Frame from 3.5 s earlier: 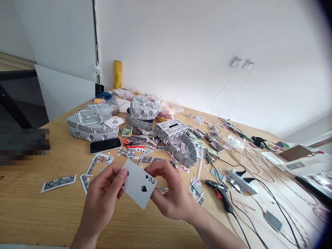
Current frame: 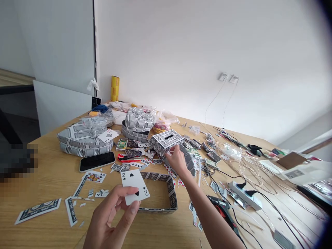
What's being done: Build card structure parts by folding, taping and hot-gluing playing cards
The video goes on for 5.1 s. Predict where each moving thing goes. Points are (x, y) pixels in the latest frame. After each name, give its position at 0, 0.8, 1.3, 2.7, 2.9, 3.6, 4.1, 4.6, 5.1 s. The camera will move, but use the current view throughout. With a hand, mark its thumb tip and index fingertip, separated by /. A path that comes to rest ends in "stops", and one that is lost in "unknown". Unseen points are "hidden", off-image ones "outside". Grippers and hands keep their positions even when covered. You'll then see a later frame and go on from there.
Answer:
two of spades playing card: (135, 186) (133, 185) (133, 184) (144, 209) (143, 210) (143, 208) (132, 196) (142, 192) (141, 206)
left hand: (137, 200)/(134, 193) (133, 201)/(132, 192) (133, 200)/(133, 190) (136, 197)/(137, 199) (139, 202)/(137, 192) (140, 204)/(139, 193) (130, 190)/(128, 181) (142, 188)/(139, 179) (137, 200)/(135, 189)
right hand: (167, 154)/(170, 151) (165, 154)/(170, 149) (166, 155)/(170, 151) (146, 197)/(145, 188) (147, 195)/(144, 193) (145, 201)/(143, 189) (160, 182)/(159, 176) (154, 189)/(151, 180) (147, 198)/(144, 188)

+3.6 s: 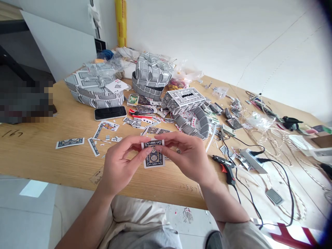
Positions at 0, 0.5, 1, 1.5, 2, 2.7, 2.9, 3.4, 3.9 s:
two of spades playing card: (153, 154) (142, 143) (152, 142) (150, 151) (151, 155) (145, 181) stops
clear plastic ruler: (99, 174) hidden hidden hidden hidden (115, 163) (117, 168) (126, 168) (131, 168)
left hand: (150, 150)/(149, 141) (140, 138)/(138, 131) (153, 139)/(149, 131) (147, 147)/(145, 137) (147, 150)/(146, 149) (106, 196)/(113, 179) (115, 198)/(121, 184) (126, 197)/(132, 181) (133, 204)/(140, 193)
right hand: (155, 148)/(153, 138) (173, 134)/(172, 129) (164, 140)/(162, 133) (157, 146)/(154, 138) (154, 151)/(155, 142) (143, 178)/(138, 176) (141, 179)/(136, 176) (140, 180)/(135, 178) (142, 181)/(137, 180)

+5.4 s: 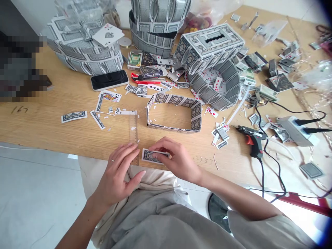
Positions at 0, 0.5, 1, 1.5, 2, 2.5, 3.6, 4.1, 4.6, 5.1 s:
two of spades playing card: (155, 156) (127, 135) (130, 137) (130, 137) (130, 134) (151, 155) (155, 151) stops
clear plastic ruler: (133, 138) (131, 142) (131, 142) (131, 142) (131, 142) (131, 142) (140, 140) stops
left hand: (141, 167)/(141, 150) (121, 133)/(119, 136) (125, 137)/(123, 138) (125, 136)/(123, 140) (123, 135)/(121, 142) (142, 159)/(140, 159) (146, 168)/(146, 154) stops
right hand: (153, 154)/(149, 151) (165, 130)/(162, 121) (163, 130)/(164, 127) (164, 129)/(164, 128) (164, 131)/(163, 127) (150, 155)/(147, 146) (154, 150)/(148, 146) stops

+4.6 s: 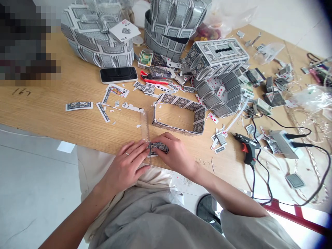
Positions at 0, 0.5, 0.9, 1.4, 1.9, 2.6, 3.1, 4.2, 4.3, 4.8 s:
two of spades playing card: (158, 149) (158, 149) (158, 150) (151, 130) (174, 91) (236, 16) (259, 9) (276, 1) (274, 3) (273, 3)
rectangular open frame of playing cards: (178, 114) (178, 114) (178, 114) (179, 114) (192, 112) (199, 87) (215, 87) (223, 87) stops
left hand: (149, 163)/(152, 151) (147, 163)/(151, 150) (147, 155)/(150, 146) (147, 136)/(143, 132) (164, 98)/(156, 93) (226, 19)/outside (250, 15)/outside (251, 19)/outside (249, 19)/outside (252, 19)/outside
right hand: (155, 148)/(150, 143) (155, 148)/(152, 143) (152, 154)/(161, 140) (164, 128)/(162, 129) (178, 105)/(171, 98) (240, 37)/(219, 39) (272, 21)/(250, 22) outside/(276, 16) outside/(276, 14) outside/(277, 15)

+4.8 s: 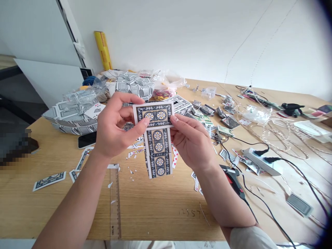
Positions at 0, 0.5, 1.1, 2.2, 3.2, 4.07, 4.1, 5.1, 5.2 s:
two of spades playing card: (154, 116) (152, 118) (129, 177) (138, 226) (140, 213) stops
rectangular open frame of playing cards: (158, 150) (157, 152) (144, 161) (148, 165) stops
clear plastic ruler: (115, 201) (115, 201) (115, 201) (116, 194) (126, 196) (124, 199) stops
left hand: (150, 120)/(141, 105) (148, 122)/(139, 110) (123, 182)/(116, 174) outside/(119, 223) (131, 245)/(132, 228) stops
right hand: (169, 115)/(157, 121) (158, 122)/(149, 120) (138, 177)/(133, 170) (138, 223)/(144, 205) (140, 213)/(138, 203) (139, 213)/(138, 204) (139, 213)/(138, 204) (139, 213)/(138, 204) (136, 213)/(138, 201)

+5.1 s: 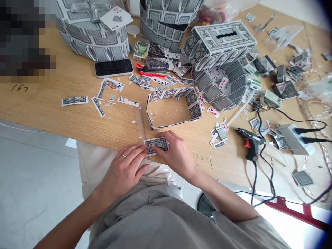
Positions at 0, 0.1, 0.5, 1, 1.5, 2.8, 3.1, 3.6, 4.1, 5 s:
two of spades playing card: (156, 146) (156, 146) (152, 147) (143, 149) (144, 149) (134, 166) (143, 160) (147, 153) (149, 149) (154, 136)
clear plastic ruler: (142, 131) (141, 132) (141, 131) (141, 131) (141, 131) (135, 128) (135, 128) (135, 128) (135, 128) hidden
left hand: (147, 162)/(150, 152) (147, 162)/(150, 153) (147, 161)/(149, 153) (148, 163)/(148, 154) (147, 162)/(148, 154) (130, 152)/(134, 156) (129, 149)/(142, 148) (137, 147)/(142, 147) (142, 142)/(143, 140) (149, 130)/(145, 125)
right hand: (155, 145)/(155, 139) (153, 144)/(156, 137) (160, 135)/(153, 144) (154, 143)/(146, 148) (150, 153)/(145, 139) (147, 152)/(141, 157) (143, 153)/(143, 141) (148, 149)/(147, 150) (149, 143)/(150, 144) (164, 129)/(162, 133)

